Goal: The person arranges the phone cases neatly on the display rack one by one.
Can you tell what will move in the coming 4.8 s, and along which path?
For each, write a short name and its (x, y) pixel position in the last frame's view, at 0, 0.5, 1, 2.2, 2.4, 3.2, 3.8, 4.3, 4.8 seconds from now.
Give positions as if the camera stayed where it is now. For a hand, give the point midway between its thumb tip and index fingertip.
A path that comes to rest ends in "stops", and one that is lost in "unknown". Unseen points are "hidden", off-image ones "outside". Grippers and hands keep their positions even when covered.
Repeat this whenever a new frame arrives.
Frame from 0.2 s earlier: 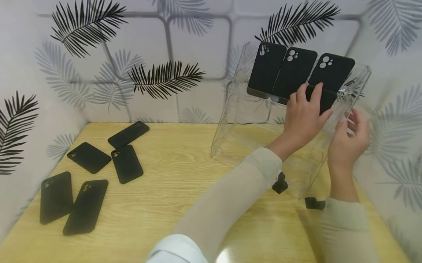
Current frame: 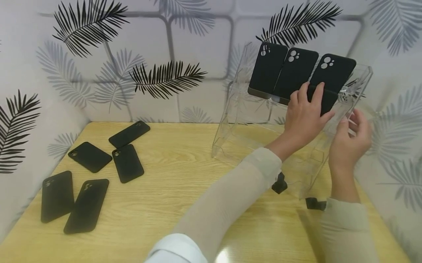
black phone case: (320, 107) (314, 113) (310, 113) stops
black phone case: (128, 164) (128, 164) (128, 164) (129, 165) (129, 164) (133, 168) (139, 165) (152, 159) (171, 149)
left hand: (320, 100) (307, 103) (247, 110) (140, 139) (137, 144) (150, 150) (150, 144) (163, 140) (181, 131)

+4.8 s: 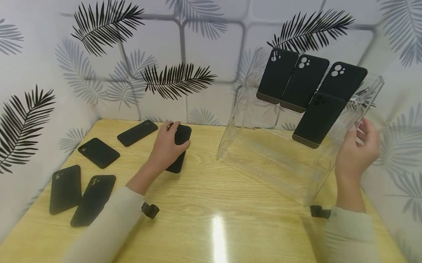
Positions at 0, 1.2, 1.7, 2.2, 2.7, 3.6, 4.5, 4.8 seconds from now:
black phone case: (178, 149) (274, 112) (295, 100) (294, 107) (295, 109) (291, 109) stops
left hand: (189, 131) (277, 98) (297, 89) (297, 96) (300, 97) (289, 98) (214, 122) (188, 132)

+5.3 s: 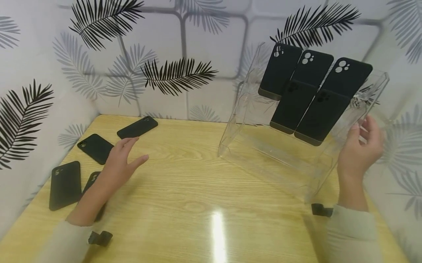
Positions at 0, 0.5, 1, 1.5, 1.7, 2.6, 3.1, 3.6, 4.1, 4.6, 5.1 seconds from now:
black phone case: (92, 188) (92, 188) (95, 198) (101, 194) (106, 191) (137, 174) (170, 160) (193, 144) (217, 122) (248, 99) (267, 83)
left hand: (150, 146) (122, 162) (120, 172) (126, 168) (128, 165) (155, 153) (185, 142) (206, 129) (228, 109) (254, 86) (273, 71)

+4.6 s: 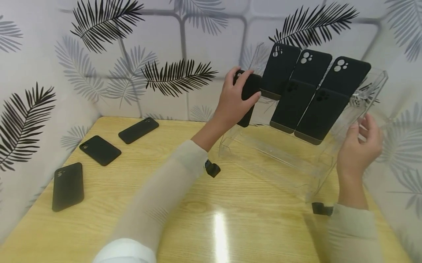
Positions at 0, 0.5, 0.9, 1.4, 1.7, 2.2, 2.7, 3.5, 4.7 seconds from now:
black phone case: (247, 99) (267, 83) (276, 84) (271, 96) (271, 97) (270, 97) (267, 97) stops
left hand: (254, 86) (272, 71) (281, 75) (277, 86) (277, 86) (275, 85) (264, 89) (190, 121) (87, 159)

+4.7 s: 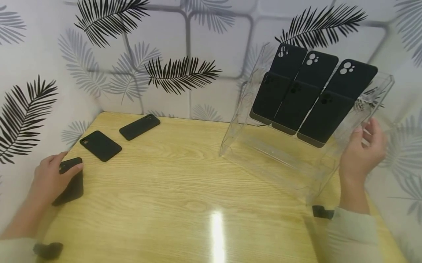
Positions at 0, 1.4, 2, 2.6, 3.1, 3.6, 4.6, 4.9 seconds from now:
black phone case: (69, 182) (75, 182) (89, 173) (118, 165) (149, 155) (187, 144) (296, 126) (320, 131)
left hand: (88, 155) (101, 156) (108, 147) (136, 144) (164, 136) (201, 127) (302, 111) (322, 118)

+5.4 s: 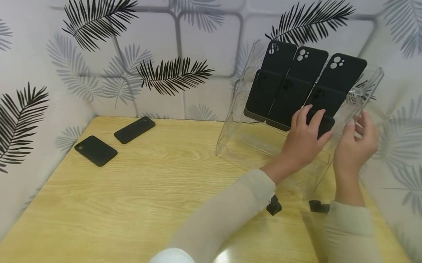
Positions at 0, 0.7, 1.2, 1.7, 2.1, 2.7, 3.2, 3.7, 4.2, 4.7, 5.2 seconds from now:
black phone case: (315, 136) (310, 140) (309, 141) stops
black phone case: (96, 150) (96, 150) (96, 150) (96, 150) (96, 150) (96, 150) (96, 150) (98, 152) (97, 158) (98, 160) (101, 158)
left hand: (319, 123) (317, 126) (311, 128) (268, 125) (221, 123) (146, 128) (111, 130) (107, 137) (118, 141) (117, 141) (120, 137)

